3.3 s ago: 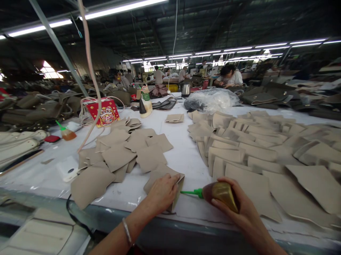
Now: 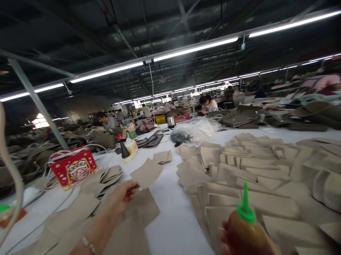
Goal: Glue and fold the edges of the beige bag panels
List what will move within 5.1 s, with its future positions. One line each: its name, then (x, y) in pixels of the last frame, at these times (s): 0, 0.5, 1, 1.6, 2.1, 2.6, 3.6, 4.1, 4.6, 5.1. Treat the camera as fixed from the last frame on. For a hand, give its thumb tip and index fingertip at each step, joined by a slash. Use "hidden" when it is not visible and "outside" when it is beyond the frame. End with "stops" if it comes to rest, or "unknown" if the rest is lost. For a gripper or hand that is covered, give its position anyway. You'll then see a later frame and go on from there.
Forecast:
amber glue bottle with green nozzle: hidden hidden (245, 235) outside outside outside outside outside outside outside
beige bag panel: (147, 173) (158, 159) stops
beige bag panel: (144, 206) (144, 206) (146, 209) (140, 206) outside outside outside outside outside outside
left hand: (136, 184)/(135, 184) (155, 161)/(155, 163) (153, 209)/(146, 195) (130, 201)/(127, 205) outside outside outside outside outside outside

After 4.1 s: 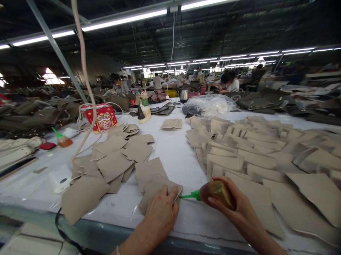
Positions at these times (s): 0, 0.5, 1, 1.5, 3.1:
amber glue bottle with green nozzle: (215, 194) (216, 193) (213, 213) (215, 213) (216, 202)
right hand: (209, 194)/(213, 180) (212, 197)/(214, 183) (211, 209)/(211, 192) (210, 215)/(212, 196) (211, 203)/(214, 188)

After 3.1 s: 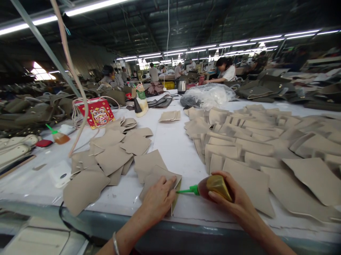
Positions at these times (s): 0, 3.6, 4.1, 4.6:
amber glue bottle with green nozzle: (214, 188) hidden (254, 194) (216, 179)
beige bag panel: (161, 188) (157, 118) stops
beige bag panel: (149, 164) (159, 181) stops
left hand: (172, 188)/(176, 178) (170, 198)/(168, 186) (170, 196)/(171, 185) (166, 181)/(175, 171)

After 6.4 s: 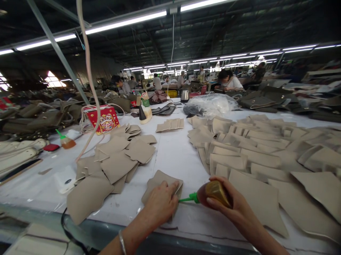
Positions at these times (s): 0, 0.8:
amber glue bottle with green nozzle: (213, 196) (213, 208)
right hand: (207, 199)/(210, 182) (210, 210)/(209, 189)

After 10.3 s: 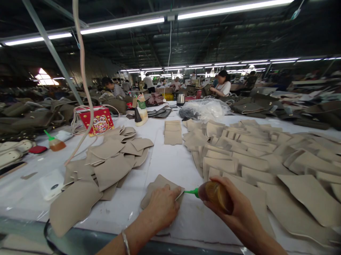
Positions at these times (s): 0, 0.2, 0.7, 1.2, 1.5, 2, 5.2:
amber glue bottle with green nozzle: (214, 195) (217, 197) (218, 202) (216, 200) (216, 208) (213, 220) hidden
beige bag panel: (161, 195) (162, 195) (162, 195) (162, 197) (162, 197) (161, 199) (173, 138)
left hand: (173, 201)/(181, 192) (174, 202)/(181, 191) (176, 201)/(182, 189) (174, 201)/(181, 188) (174, 202)/(180, 188) (174, 203)/(179, 189) (172, 142)/(168, 135)
right hand: (206, 200)/(210, 183) (209, 200)/(212, 183) (211, 201)/(215, 184) (212, 208)/(215, 190) (211, 216)/(213, 196) (212, 221)/(212, 200) unknown

